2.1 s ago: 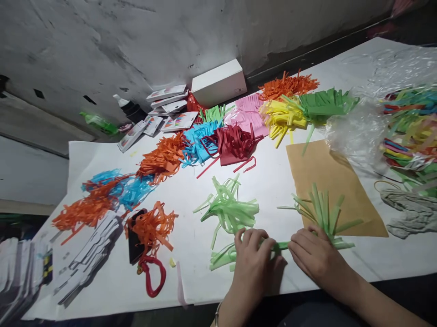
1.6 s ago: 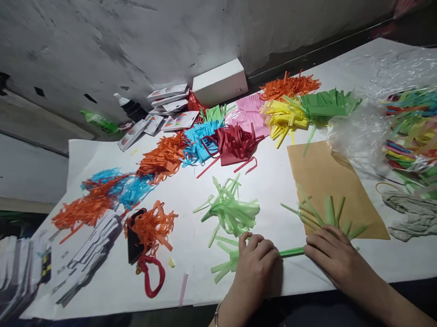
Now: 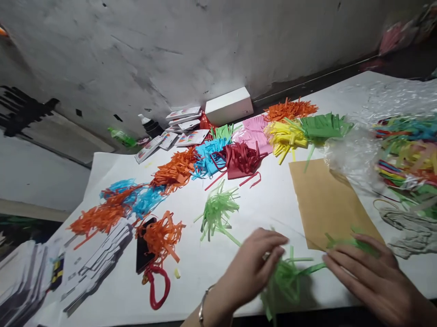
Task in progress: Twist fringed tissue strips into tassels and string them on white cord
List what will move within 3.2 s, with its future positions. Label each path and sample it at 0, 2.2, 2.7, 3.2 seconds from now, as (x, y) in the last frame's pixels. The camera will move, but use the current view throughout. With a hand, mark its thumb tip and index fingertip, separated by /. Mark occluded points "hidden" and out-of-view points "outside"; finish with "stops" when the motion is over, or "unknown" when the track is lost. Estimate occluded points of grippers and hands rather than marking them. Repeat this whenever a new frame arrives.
light green fringed tissue tassel: (311, 269) hidden (411, 215) (360, 270)
left hand: (275, 245)/(285, 243) (359, 156)/(353, 155) (358, 210)/(346, 210) (330, 265)/(328, 266)

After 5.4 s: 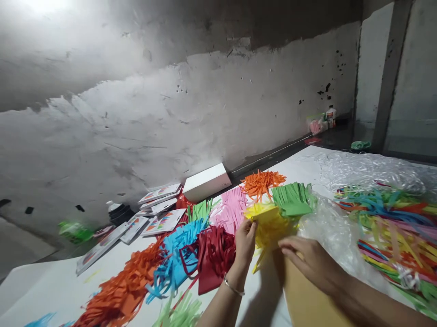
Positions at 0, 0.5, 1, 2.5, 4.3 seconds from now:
stack of yellow fringed tissue: (268, 225) (281, 288) (292, 326) outside (266, 208)
left hand: (258, 221)/(261, 225) (261, 283)/(258, 263) (260, 320)/outside outside (329, 318)/(324, 273)
right hand: (284, 252)/(277, 251) (269, 273)/(257, 272) (273, 316)/(263, 319) (300, 320)/(287, 324) unknown

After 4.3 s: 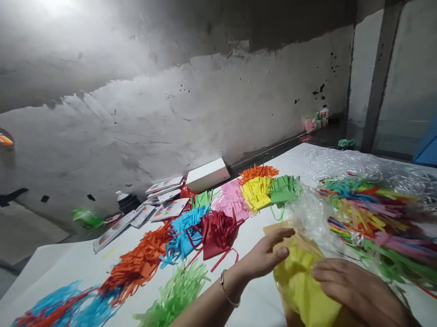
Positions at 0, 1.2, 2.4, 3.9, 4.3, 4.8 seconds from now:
left hand: (288, 248)/(293, 231) outside outside outside outside outside

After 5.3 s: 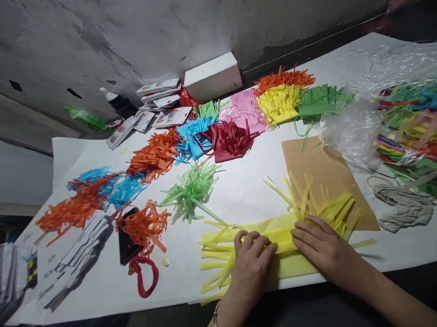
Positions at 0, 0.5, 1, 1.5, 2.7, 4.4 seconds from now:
yellow fringed tissue strip: (284, 239) (281, 237) (278, 239) (283, 243) (286, 245) (393, 245)
left hand: (270, 246)/(278, 248) (262, 233)/(263, 241) (269, 242)/(276, 249) (263, 245)/(265, 253) (266, 247)/(271, 254) (341, 275)/(362, 264)
right hand: (303, 243)/(290, 244) (293, 227)/(291, 229) (290, 246)/(280, 246) (301, 234)/(300, 239) (305, 240)/(304, 248) unknown

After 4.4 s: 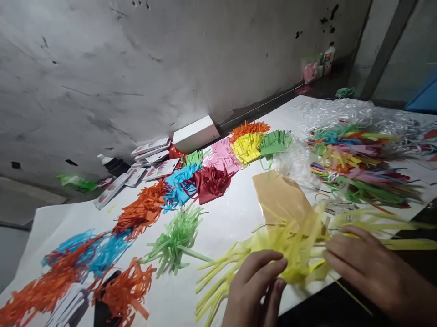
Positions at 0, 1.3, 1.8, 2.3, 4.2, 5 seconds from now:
yellow fringed tissue strip: (304, 247) hidden hidden hidden (180, 236) (183, 243)
left hand: (278, 280)/(287, 267) (298, 170)/(299, 171) (301, 174)/(298, 171) (297, 214)/(294, 215) (150, 272)/(132, 267) (250, 268)/(253, 253)

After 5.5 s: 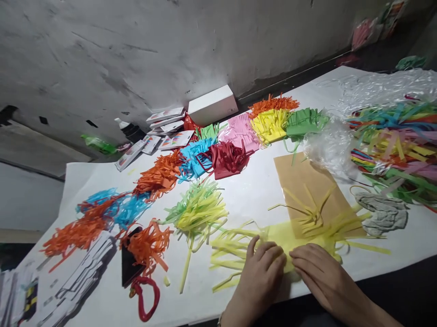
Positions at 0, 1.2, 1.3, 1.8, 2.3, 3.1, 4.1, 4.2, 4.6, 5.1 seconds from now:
yellow fringed tissue strip: (287, 247) (283, 248) (283, 250) (282, 252) (280, 254) (287, 256) (279, 256) (280, 258) (288, 265) (292, 265)
left hand: (282, 262)/(289, 260) (276, 253)/(274, 246) (272, 256)/(279, 261) (262, 252)/(266, 259) (271, 255)/(271, 249) (265, 255)/(268, 260) (269, 254)/(274, 260) (271, 256)/(277, 260) (272, 259)/(276, 269) (273, 264)/(278, 270)
right hand: (302, 265)/(288, 259) (293, 255)/(285, 260) (291, 259)/(283, 259) (293, 240)/(299, 250) (291, 251)/(288, 260) (299, 243)/(298, 246) (287, 254)/(285, 265) (286, 256)/(282, 265) (308, 263)/(296, 267) (308, 260)/(307, 269)

